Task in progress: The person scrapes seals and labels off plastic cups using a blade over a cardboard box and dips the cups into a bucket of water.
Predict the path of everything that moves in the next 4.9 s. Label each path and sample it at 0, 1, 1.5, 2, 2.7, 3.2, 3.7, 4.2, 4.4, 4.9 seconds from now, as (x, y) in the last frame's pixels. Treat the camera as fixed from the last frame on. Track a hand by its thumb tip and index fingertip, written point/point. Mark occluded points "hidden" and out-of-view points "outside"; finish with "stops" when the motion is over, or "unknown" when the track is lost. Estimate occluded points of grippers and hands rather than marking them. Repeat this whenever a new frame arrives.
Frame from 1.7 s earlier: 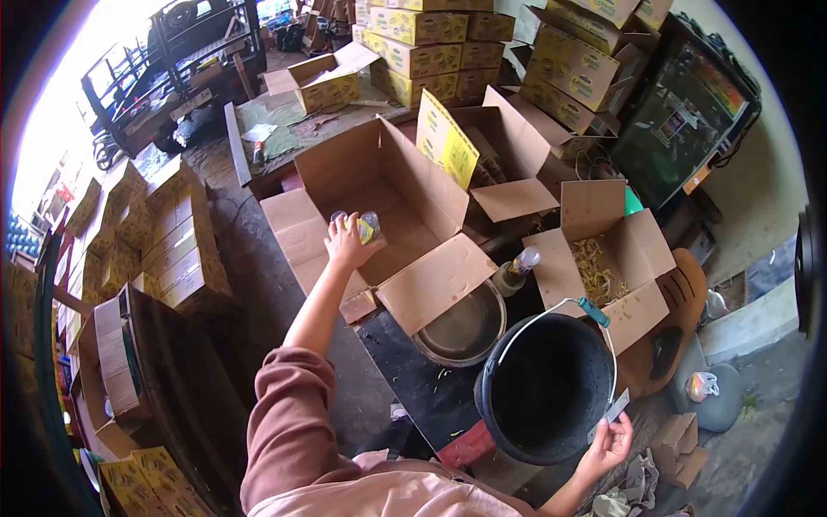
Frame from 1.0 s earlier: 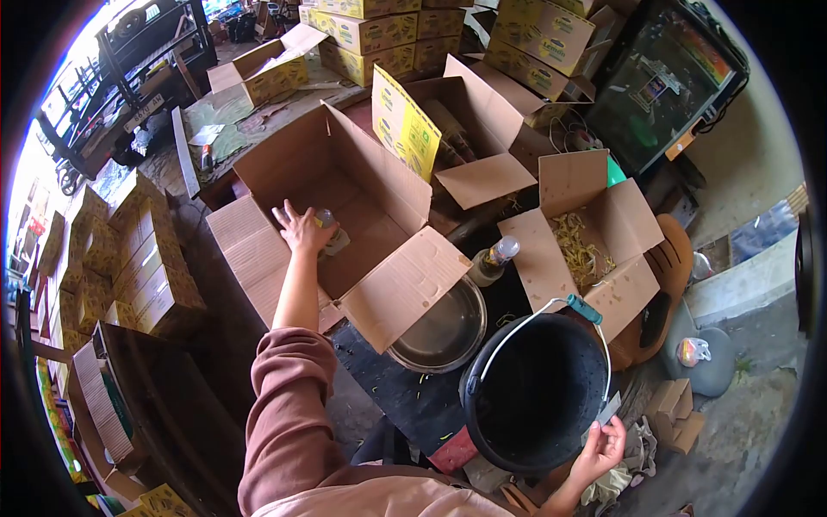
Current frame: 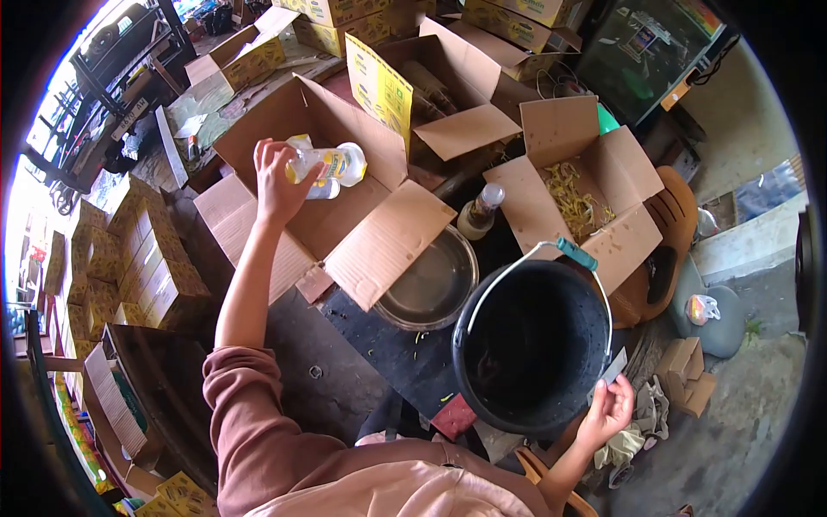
small metal blade: (614, 367) (696, 397) (702, 283) (624, 218) (607, 208) hidden hidden hidden hidden hidden
plastic cup with yellow lemon seal: (317, 164) (707, 339) (690, 322) (670, 319) (633, 303) (607, 291) (581, 290) (580, 292) (580, 290) (577, 283)
plastic cup with yellow lemon seal: (300, 149) (705, 298) (686, 286) (653, 289) (609, 297) (582, 286) (554, 284) stops
plastic cup with yellow lemon seal: (346, 164) (692, 324) (677, 318) (661, 303) (622, 290) (599, 289) (573, 284) (570, 283) (571, 282) (567, 269)
left hand: (317, 167)/(295, 159) (709, 342)/(712, 322) (689, 328)/(694, 311) (671, 321)/(671, 313) (636, 302)/(630, 302) (611, 288)/(603, 285) (588, 283)/(580, 277) (588, 281)/(577, 278) (589, 283)/(579, 278) (586, 274)/(572, 264)
right hand: (602, 384)/(619, 376) (688, 407)/(697, 398) (697, 299)/(701, 286) (627, 225)/(630, 213) (605, 217)/(607, 203) (607, 206)/(609, 191) (607, 208)/(605, 191) (614, 213)/(614, 191) (616, 220)/(617, 197) (622, 220)/(622, 198)

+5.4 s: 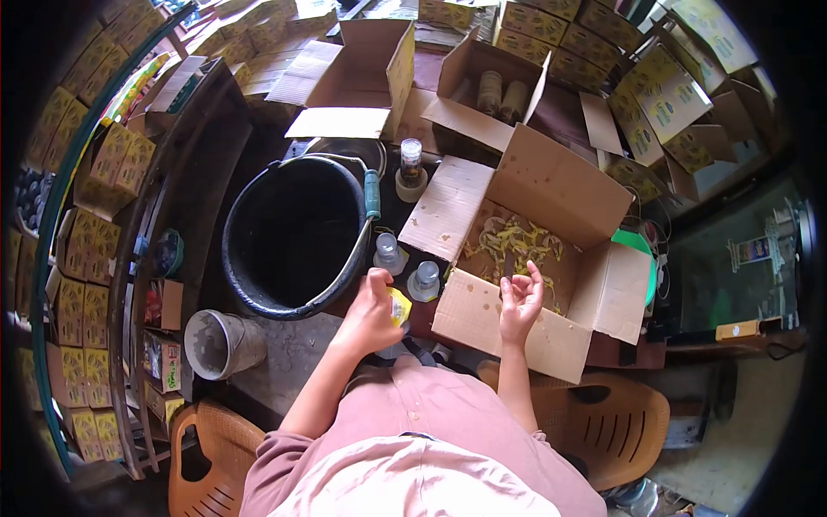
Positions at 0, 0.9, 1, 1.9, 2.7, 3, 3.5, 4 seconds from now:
small metal blade: hidden (456, 212) (450, 208) (258, 233) (265, 242) (276, 242) (273, 213) (251, 224)
plastic cup with yellow lemon seal: (394, 310) (360, 317) (338, 306) (267, 243) (264, 244) (262, 242) (253, 244) (251, 240)
left hand: (394, 319)/(386, 282) (398, 358)/(290, 289) (378, 343)/(285, 261) (283, 259)/(251, 224) (282, 260)/(250, 223) (282, 259)/(245, 222) (279, 261)/(227, 216) (277, 249)/(217, 223)
right hand: (503, 280)/(525, 262) (441, 233)/(454, 218) (435, 227)/(450, 213) (284, 249)/(261, 230) (292, 259)/(270, 244) (313, 262)/(287, 245) (292, 232)/(284, 196) (270, 239)/(256, 223)

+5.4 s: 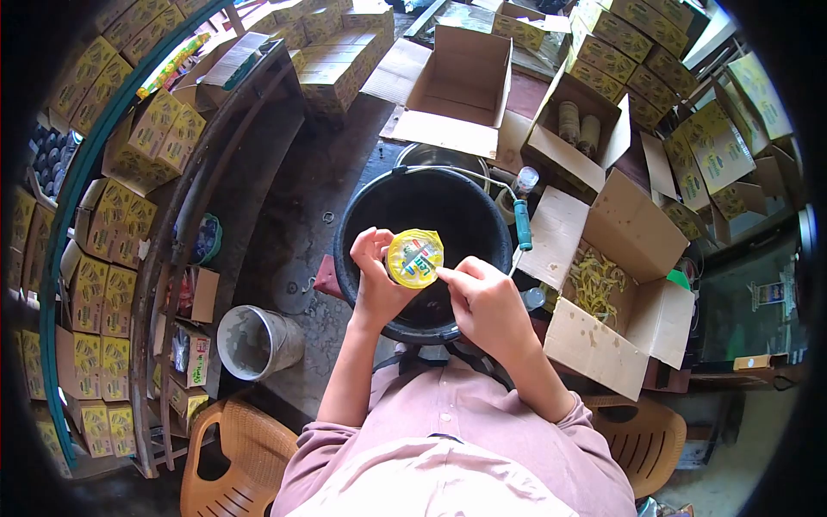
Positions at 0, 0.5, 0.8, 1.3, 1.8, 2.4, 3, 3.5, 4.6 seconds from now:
small metal blade: (425, 264) (419, 263) (425, 269) (474, 285) (507, 293) (570, 293) (605, 316) (592, 313) (604, 324)
plastic cup with yellow lemon seal: (415, 258) (414, 259) (414, 259) (413, 261) (380, 259) (378, 250) (400, 270) (405, 273) (421, 260)
left hand: (433, 272)/(381, 233) (436, 272)/(383, 232) (433, 273)/(381, 231) (434, 274)/(423, 226) (411, 271)/(439, 238) (413, 262)/(438, 226) (424, 287)/(429, 248) (427, 291)/(420, 252) (437, 261)/(409, 251)
right hand: (456, 296)/(445, 277) (445, 287)/(433, 270) (451, 297)/(439, 279) (495, 306)/(487, 289) (524, 314)/(521, 296) (572, 315)/(582, 297) (606, 324)/(608, 314) (593, 331)/(599, 305) (607, 335)/(606, 310)

